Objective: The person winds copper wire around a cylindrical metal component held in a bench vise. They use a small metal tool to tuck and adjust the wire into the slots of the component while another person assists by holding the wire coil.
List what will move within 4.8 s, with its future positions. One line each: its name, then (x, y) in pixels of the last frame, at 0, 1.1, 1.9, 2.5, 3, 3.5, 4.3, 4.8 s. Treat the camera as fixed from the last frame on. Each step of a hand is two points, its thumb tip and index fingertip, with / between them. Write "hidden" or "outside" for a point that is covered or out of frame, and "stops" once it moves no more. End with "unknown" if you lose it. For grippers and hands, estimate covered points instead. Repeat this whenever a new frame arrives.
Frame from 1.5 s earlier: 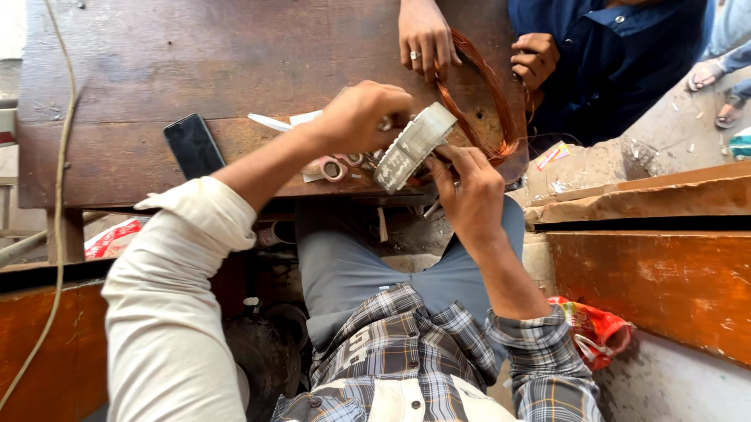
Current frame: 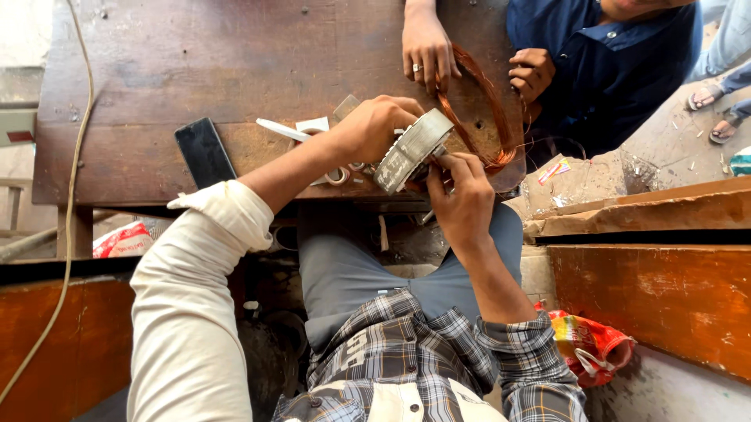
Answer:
left hand: (406, 148)/(425, 135) (399, 151)/(425, 142) (400, 149)/(430, 132) (396, 135)/(410, 128) (398, 134)/(410, 124) (398, 130)/(426, 112) (307, 160)/(298, 158) (322, 158)/(304, 149)
right hand: (434, 166)/(439, 158) (436, 162)/(441, 151) (437, 168)/(441, 156) (440, 165)/(445, 159) (439, 161)/(444, 157) (436, 156)/(447, 158) (361, 256)/(363, 249) (340, 263)/(342, 256)

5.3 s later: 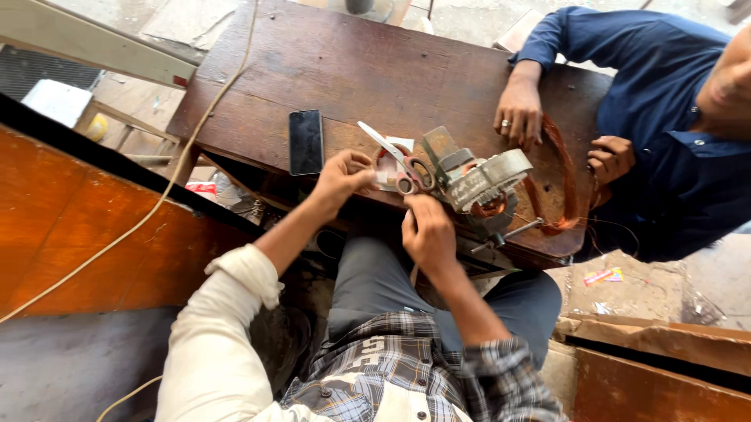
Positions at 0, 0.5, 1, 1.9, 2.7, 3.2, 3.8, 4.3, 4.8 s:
scissors with pink handles: (398, 156) (398, 153) (388, 231) (410, 163) stops
small white insulation paper piece: (378, 177) (368, 195) (377, 194) (387, 224) (524, 224) (519, 194) hidden hidden hidden
left hand: (371, 174)/(370, 164) (364, 196)/(367, 187) (370, 194)/(373, 189) (379, 219)/(382, 213) (440, 162)/(443, 159) (494, 165)/(492, 165) (497, 170)/(515, 151) (490, 171)/(510, 152) (474, 179)/(493, 178)
right hand: (409, 213)/(409, 200) (401, 174)/(413, 152) (374, 272)/(389, 213) (389, 234)/(396, 211) (523, 226)/(532, 224) (517, 202)/(522, 199) (515, 204)/(519, 196) (512, 200)/(514, 198) (474, 214)/(486, 205)

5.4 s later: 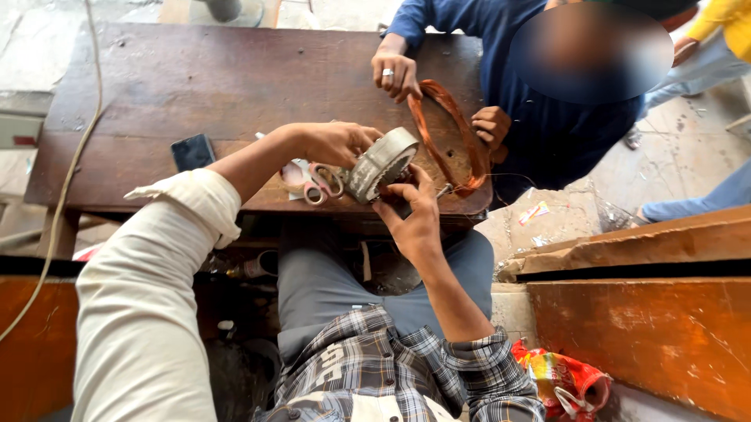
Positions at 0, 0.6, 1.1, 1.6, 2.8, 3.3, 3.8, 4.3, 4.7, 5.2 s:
right hand: (378, 206)/(387, 190) (384, 192)/(389, 187) (382, 194)/(388, 188) (382, 193)/(388, 186) (391, 194)/(398, 187) (395, 190)/(397, 186) (388, 195)/(393, 190) (390, 196)/(396, 191) (386, 192)/(392, 186) (393, 187)/(392, 185)

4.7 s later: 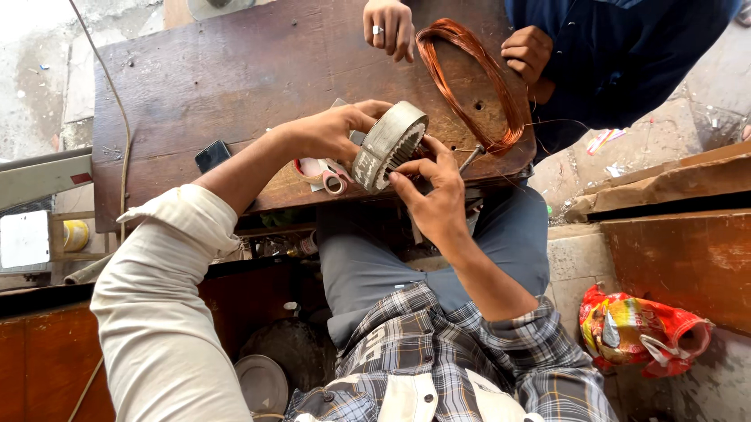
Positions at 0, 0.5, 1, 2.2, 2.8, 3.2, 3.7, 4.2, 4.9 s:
left hand: (374, 174)/(393, 155) (373, 177)/(391, 159) (368, 162)/(389, 152) (377, 169)/(399, 150) (366, 164)/(388, 152) (372, 160)/(387, 152) (364, 177)/(376, 159) (290, 149)/(287, 145) (318, 168)/(313, 155)
right hand: (393, 180)/(400, 172) (398, 174)/(399, 172) (394, 190)/(398, 180) (398, 181)/(405, 174) (401, 178)/(404, 173) (400, 187)/(405, 180) (399, 185)/(408, 183) (386, 236)/(381, 229) (333, 196)/(338, 158)

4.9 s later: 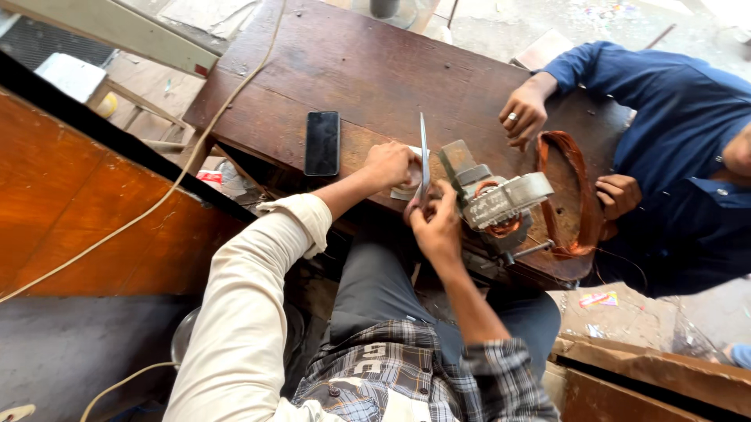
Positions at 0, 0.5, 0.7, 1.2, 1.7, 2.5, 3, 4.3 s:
scissors with pink handles: (424, 173) (424, 239) (422, 236) (416, 224) (429, 169) (423, 173) stops
small white insulation paper piece: hidden hidden (401, 180) (414, 200) (409, 200) (461, 220) (503, 237) hidden
left hand: (408, 178)/(410, 166) (416, 164)/(413, 156) (401, 174)/(405, 164) (410, 199)/(414, 192) (401, 200)/(404, 191) (449, 228)/(451, 214) (464, 228)/(470, 167) (474, 195)/(482, 185)
right hand: (417, 209)/(441, 182) (404, 275)/(417, 238) (402, 269)/(418, 236) (388, 263)/(415, 216) (417, 206)/(439, 173) (502, 258)/(504, 251) (507, 244)/(512, 239) (492, 250)/(515, 228)

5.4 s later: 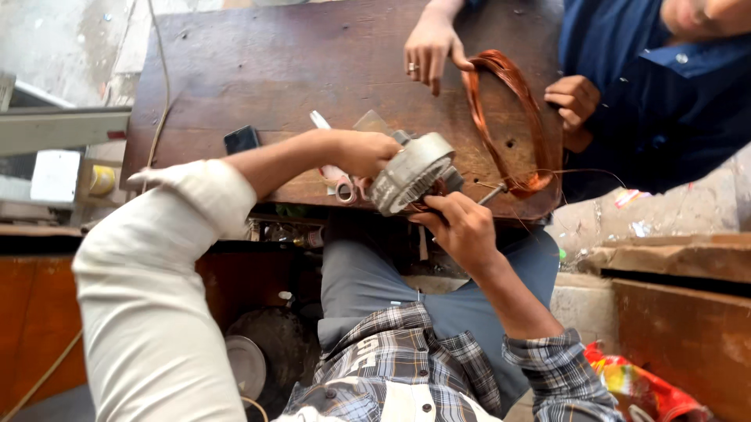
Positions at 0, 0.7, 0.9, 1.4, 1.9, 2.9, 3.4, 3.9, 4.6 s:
twisted copper wire end: hidden hidden hidden hidden hidden (421, 238) (416, 231) (427, 229) (421, 219)
left hand: (390, 178)/(393, 178) (401, 170)/(379, 181) (401, 172)/(379, 182) (391, 206)/(395, 194) (412, 282)/(411, 265) (421, 235)/(434, 233) (412, 245)/(416, 232) (432, 250)/(431, 240) (377, 182)/(417, 170)
right hand: (413, 218)/(428, 201) (425, 201)/(438, 172) (428, 204)/(440, 177) (467, 213)/(477, 204) (427, 245)/(427, 229) (434, 246)/(431, 242) (432, 244)/(435, 239) (455, 238)/(457, 226) (504, 183)/(539, 173)

